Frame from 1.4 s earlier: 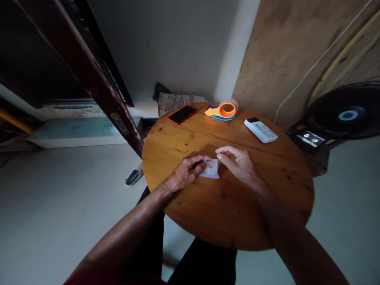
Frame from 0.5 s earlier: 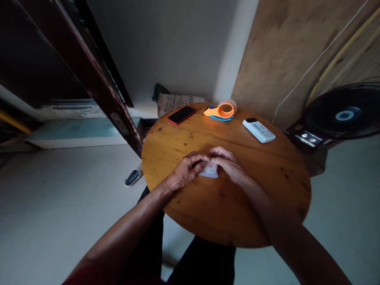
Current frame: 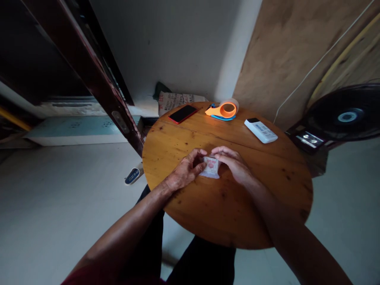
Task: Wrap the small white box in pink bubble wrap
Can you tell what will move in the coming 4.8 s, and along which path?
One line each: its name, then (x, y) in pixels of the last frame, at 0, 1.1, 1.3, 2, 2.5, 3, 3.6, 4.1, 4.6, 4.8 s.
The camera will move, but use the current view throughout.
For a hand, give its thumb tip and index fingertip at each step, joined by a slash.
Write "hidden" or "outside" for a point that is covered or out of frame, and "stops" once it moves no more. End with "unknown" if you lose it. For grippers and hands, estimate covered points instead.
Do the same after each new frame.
left hand: (208, 164)/(207, 155) (208, 163)/(214, 161) (208, 164)/(213, 161) (210, 165)/(212, 162) (210, 164)/(211, 162) (208, 164)/(207, 151) (208, 163)/(208, 153) (210, 165)/(209, 154) (210, 165)/(209, 155) (210, 166)/(210, 158)
right hand: (215, 155)/(213, 154) (215, 157)/(212, 161) (216, 155)/(214, 151) (214, 159)/(210, 153) (217, 157)/(214, 151) (210, 165)/(209, 154) (214, 159)/(212, 158) (218, 152)/(215, 155) stops

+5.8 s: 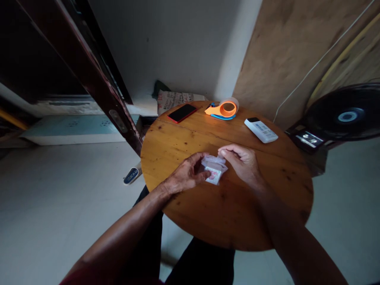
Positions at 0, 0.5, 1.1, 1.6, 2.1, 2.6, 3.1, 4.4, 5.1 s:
pink bubble wrap sheet: (214, 169) (215, 169) (216, 169) (216, 171) (216, 169) (215, 169) (216, 169) (218, 166) (221, 163)
left hand: (211, 174)/(212, 156) (213, 179)/(216, 161) (214, 181)/(218, 158) (211, 181)/(216, 163) (210, 181)/(215, 164) (210, 180)/(215, 161) (210, 182)/(214, 162) (208, 184)/(216, 156) (207, 182)/(217, 163)
right hand: (223, 150)/(219, 154) (227, 147)/(223, 150) (229, 146)/(224, 148) (219, 157)/(216, 157) (217, 161)/(214, 164) (219, 158)/(219, 166) (220, 153)/(226, 165) (234, 143)/(234, 156) (240, 138)/(231, 140)

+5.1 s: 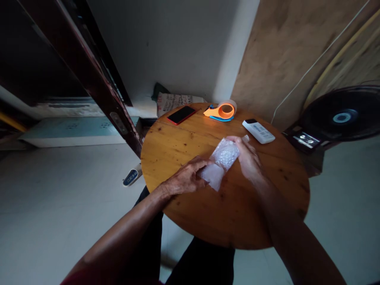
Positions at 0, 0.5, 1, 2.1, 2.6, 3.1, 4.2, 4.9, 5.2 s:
small white box with red logo: (213, 174) (214, 173) (211, 174) (215, 170) (212, 166) stops
pink bubble wrap sheet: (220, 163) (218, 163) (214, 170) (218, 161) (216, 159) (217, 158) (214, 152) stops
left hand: (207, 182)/(216, 164) (209, 181)/(215, 160) (208, 183)/(217, 162) (212, 179)/(209, 163) (192, 160)/(193, 153) (202, 162)/(202, 149) (193, 155)/(194, 148) (194, 159)/(196, 148) (193, 162)/(197, 154)
right hand: (238, 139)/(229, 141) (229, 156)/(225, 161) (215, 158)/(215, 161) (236, 154)/(231, 144) (238, 152)/(233, 145) (237, 151)/(231, 150) (237, 143)/(235, 146) stops

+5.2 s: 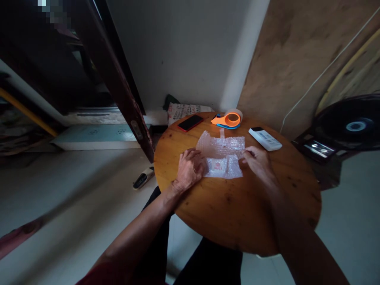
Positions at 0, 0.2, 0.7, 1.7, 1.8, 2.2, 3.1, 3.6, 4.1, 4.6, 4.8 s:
small white box with red logo: (217, 167) (217, 167) (217, 167) (217, 167) (217, 167) (217, 167) (217, 167) (233, 157) (267, 163) (271, 174) (271, 174)
pink bubble wrap sheet: (220, 156) (220, 156) (220, 156) (218, 161) (217, 161) (215, 161) (215, 172) stops
left hand: (201, 166)/(205, 159) (199, 166)/(204, 155) (199, 167)/(204, 155) (216, 188)/(217, 191) (216, 198)/(218, 199) (215, 193)/(217, 197) (222, 201)/(230, 193) stops
right hand: (243, 151)/(242, 154) (242, 149)/(241, 153) (241, 150)/(242, 153) (239, 151)/(238, 153) (240, 152)/(238, 153) (242, 152)/(240, 154) (226, 168)/(222, 157) (237, 158)/(234, 147) (272, 165)/(270, 157) (229, 175)/(222, 163) (225, 170)/(225, 161)

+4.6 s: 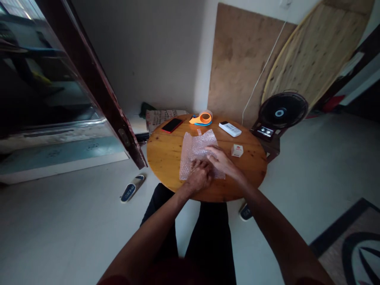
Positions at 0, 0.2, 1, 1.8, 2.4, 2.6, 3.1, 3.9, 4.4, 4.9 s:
left hand: (210, 175)/(213, 169) (210, 176)/(213, 170) (194, 172)/(195, 169) (194, 172)/(194, 170) (193, 173)/(193, 169) (193, 173)/(192, 170) (193, 173)/(192, 170) (193, 168)/(194, 163) (210, 163)/(208, 158) (210, 164)/(208, 158)
right hand: (210, 155)/(204, 148) (207, 154)/(206, 149) (209, 153)/(210, 148) (211, 153)/(212, 152) (211, 153)/(212, 150) (211, 153)/(211, 150) (211, 153)/(211, 151) (213, 153)/(211, 151) stops

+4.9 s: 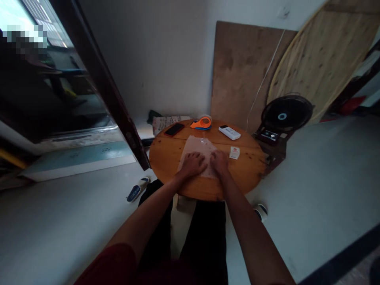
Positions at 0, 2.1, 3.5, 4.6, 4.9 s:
small white box with red logo: (235, 153) (191, 151) (203, 155) stops
left hand: (205, 165)/(204, 159) (204, 163)/(205, 154) (193, 155)/(196, 154) (194, 176)/(193, 176) (195, 173)/(195, 175)
right hand: (213, 156)/(210, 154) (189, 152)/(185, 142) (203, 160)/(200, 150) stops

